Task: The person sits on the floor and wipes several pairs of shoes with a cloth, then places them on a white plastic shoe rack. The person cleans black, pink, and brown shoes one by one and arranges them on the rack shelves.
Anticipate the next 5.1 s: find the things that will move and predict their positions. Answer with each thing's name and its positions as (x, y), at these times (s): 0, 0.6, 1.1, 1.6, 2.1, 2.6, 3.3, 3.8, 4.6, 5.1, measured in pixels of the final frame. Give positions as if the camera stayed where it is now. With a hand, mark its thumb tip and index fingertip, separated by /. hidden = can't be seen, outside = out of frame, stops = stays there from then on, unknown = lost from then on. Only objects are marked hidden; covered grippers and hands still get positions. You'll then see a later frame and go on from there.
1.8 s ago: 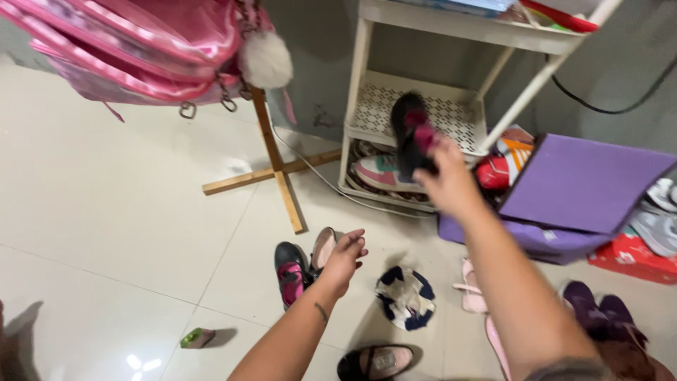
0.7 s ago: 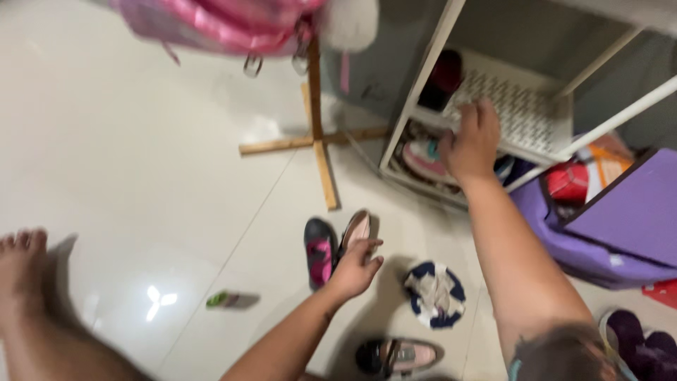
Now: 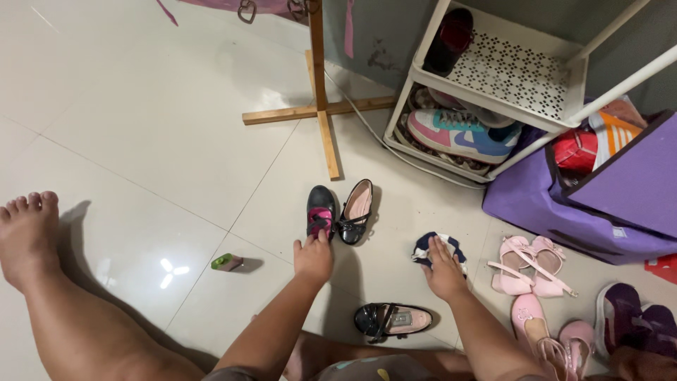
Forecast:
black shoe with pink lining: (320, 215) (399, 215) (439, 200) (453, 191) (479, 171) (484, 158) (466, 157) (439, 114) (473, 154) (461, 163)
navy and white cloth: (438, 252) (412, 182) (465, 175) (486, 166) (535, 146) (483, 156) (547, 151) (490, 152) (510, 158) (516, 155)
left hand: (330, 256)/(322, 238) (391, 256)/(395, 246) (417, 237)/(426, 221) (425, 224)/(429, 213) (437, 214)/(447, 202) (461, 227)/(467, 214) (447, 153)/(442, 139) (415, 135)/(453, 137) (439, 151)/(474, 149) (427, 171)/(451, 166)
right hand: (423, 266)/(432, 238) (406, 203)/(410, 187) (456, 170)/(456, 156) (467, 158)/(468, 152) (507, 161)/(510, 148) (467, 150)/(472, 163) (590, 149)/(580, 130) (432, 204)/(437, 174) (500, 155)/(507, 126) (498, 184)/(507, 153)

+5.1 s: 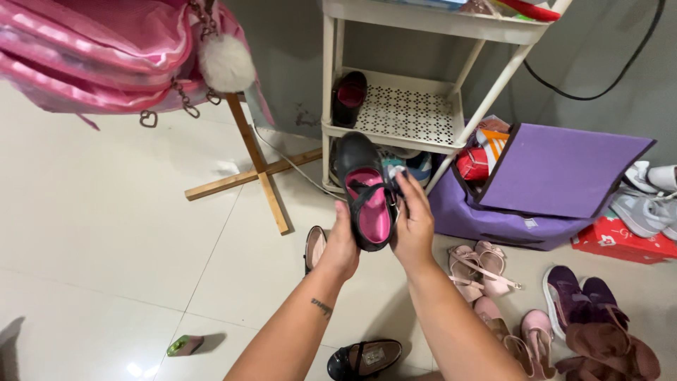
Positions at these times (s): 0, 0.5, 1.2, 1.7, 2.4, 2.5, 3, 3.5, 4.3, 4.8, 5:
black shoe with pink lining: (365, 190) (352, 196) (325, 194) (338, 199) (381, 213) (381, 219) (383, 216) (368, 209) (366, 213) (363, 203) (356, 189)
navy and white cloth: (396, 176) (406, 214) (408, 222) (375, 216) (383, 160) (392, 148) (390, 168) (397, 184) (374, 174) (374, 190) (367, 215)
left hand: (344, 202)/(366, 193) (337, 205)/(355, 199) (330, 194)/(352, 187) (344, 190)/(368, 182) (369, 234)/(377, 228) (364, 240)/(373, 229) (365, 237)/(363, 203) (348, 228)/(343, 203) (359, 220)/(361, 188) (363, 222)/(356, 190) (346, 210)/(343, 186)
right hand: (403, 200)/(400, 174) (413, 209)/(416, 189) (421, 225)/(414, 215) (384, 226)/(384, 203) (390, 170)/(385, 150) (404, 151)/(400, 136) (396, 159)/(394, 153) (388, 177)/(397, 174) (381, 187)/(380, 158) (369, 217)/(377, 181) (371, 224)/(373, 200)

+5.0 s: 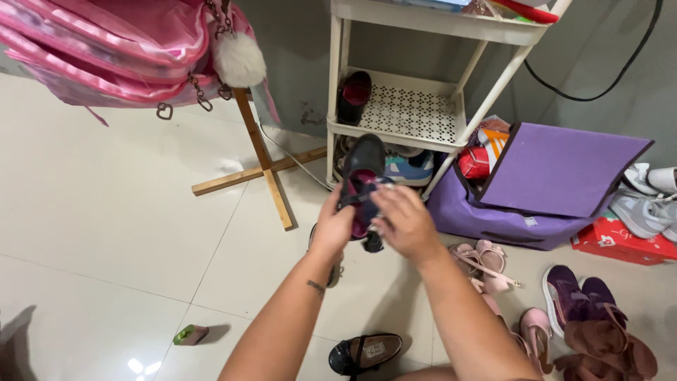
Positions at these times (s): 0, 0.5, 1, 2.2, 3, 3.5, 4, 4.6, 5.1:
black shoe with pink lining: (362, 185) (368, 186) (362, 181) (361, 181) (371, 194) (368, 189) (366, 195) (355, 162) (388, 184)
navy and white cloth: (372, 210) (386, 212) (409, 224) (381, 197) (382, 192) (380, 221) (421, 242) (357, 206) (425, 200)
left hand: (352, 206)/(348, 183) (349, 191)/(368, 185) (361, 193)/(352, 177) (340, 186)/(365, 184) (356, 199)/(372, 197) (348, 190)/(361, 191) (354, 192)/(354, 188) (349, 173)/(387, 171) (364, 185)/(399, 186)
right hand: (376, 218)/(378, 195) (376, 217)/(392, 183) (411, 229)/(432, 210) (389, 244)/(371, 215) (402, 236)/(380, 190) (382, 259)/(371, 239) (439, 251)/(426, 239) (365, 240)/(370, 229) (416, 224)/(418, 200)

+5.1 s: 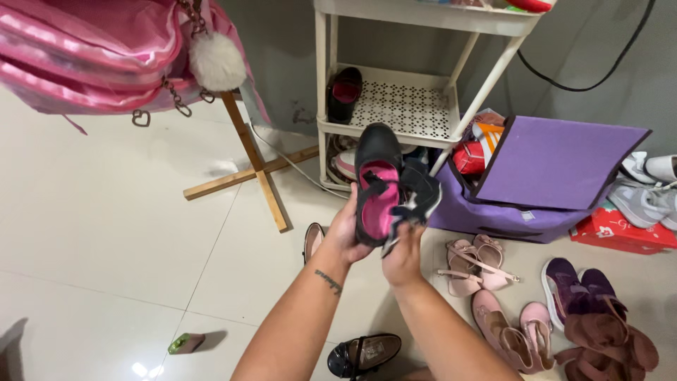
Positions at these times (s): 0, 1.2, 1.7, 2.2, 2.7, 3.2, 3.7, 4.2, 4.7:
black shoe with pink lining: (378, 184) (359, 217) (389, 101) (374, 99) stops
navy and white cloth: (417, 198) (406, 265) (406, 265) (406, 265) (406, 265) (402, 270) (386, 235) (398, 186) (411, 188)
glossy black shoe with beige lining: (313, 242) (313, 242) (313, 242) (313, 242) (308, 247) (312, 260) (343, 233) (370, 217) (383, 232)
left hand: (354, 185)/(389, 185) (342, 214)/(354, 213) (358, 240)/(361, 232) (326, 247)/(327, 240) (301, 255)/(302, 239) (302, 265)/(310, 250) (348, 240)/(344, 231) (368, 259)/(381, 235) (364, 244)/(353, 212)
right hand: (407, 224)/(409, 199) (366, 269)/(377, 234) (389, 138)/(393, 115) (378, 126)/(381, 105) (382, 239)/(385, 215) (406, 292)/(392, 278) (388, 248)/(393, 225) (409, 172)/(402, 167) (405, 190)/(413, 175)

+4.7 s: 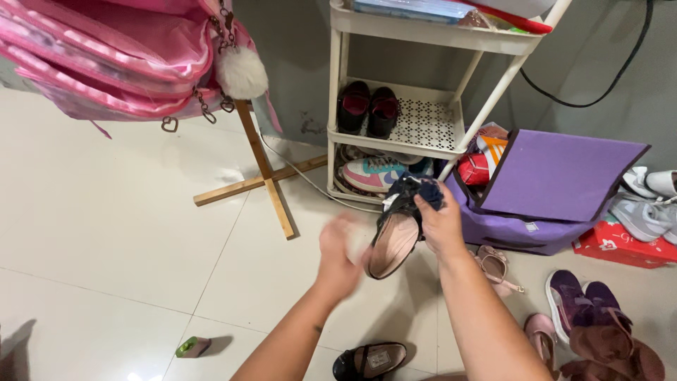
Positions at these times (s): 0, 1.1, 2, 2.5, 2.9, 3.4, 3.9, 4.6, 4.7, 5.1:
navy and white cloth: (421, 193) (399, 182) (394, 229) (380, 226) (385, 244) (364, 212) (418, 230) (418, 233) (438, 210) (388, 189)
glossy black shoe with beige lining: (395, 235) (388, 243) (384, 211) (369, 209) (360, 221) (353, 195) (364, 208) (354, 205) (367, 217) (374, 234)
left hand: (375, 246)/(365, 215) (383, 252)/(383, 231) (359, 225)/(370, 208) (353, 219)/(357, 200) (353, 205)/(377, 210) (344, 187)/(376, 189) (332, 183)/(378, 186) (325, 184)/(364, 186) (340, 194)/(377, 201) (356, 208)/(370, 196)
right hand: (414, 195)/(422, 181) (404, 209)/(398, 195) (374, 269)/(375, 235) (378, 247)/(373, 230) (369, 257)/(382, 243) (362, 249)/(363, 217) (421, 240)/(417, 218) (437, 233)/(416, 220) (457, 210)/(433, 195) (397, 186)/(380, 173)

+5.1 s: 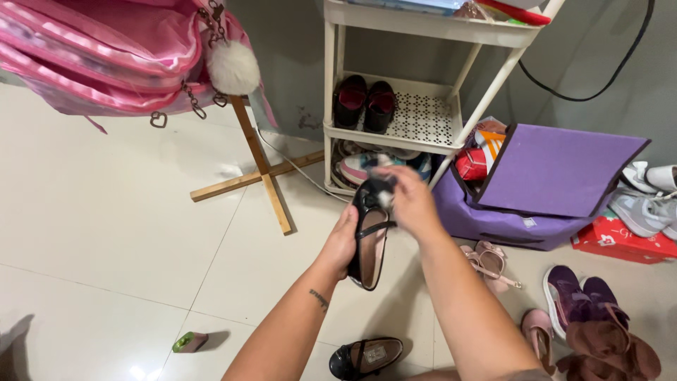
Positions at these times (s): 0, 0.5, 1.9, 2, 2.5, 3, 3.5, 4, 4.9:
navy and white cloth: (385, 186) (370, 188) (363, 188) (385, 182) (371, 262) (380, 302) (380, 302) (380, 302) (370, 287)
glossy black shoe with beige lining: (370, 233) (371, 244) (368, 248) (372, 243) (343, 212) (351, 230) (408, 195) (425, 109) (421, 119)
glossy black shoe with beige lining: (366, 358) (366, 358) (366, 358) (366, 358) (366, 358) (366, 358) (368, 352) (363, 348) (355, 341)
left hand: (352, 205)/(366, 194) (360, 215)/(375, 209) (350, 211)/(377, 222) (348, 210)/(378, 222) (313, 190)/(349, 191) (327, 210)/(355, 211) (363, 361)/(376, 332) (353, 347)/(362, 334) (329, 366)/(340, 351)
right hand: (394, 184)/(377, 171) (370, 186)/(368, 188) (377, 203)/(369, 195) (389, 186)/(385, 178) (380, 249)/(375, 242) (356, 280)/(360, 250) (401, 238)/(407, 226) (423, 127)/(431, 109) (380, 312)/(370, 284)

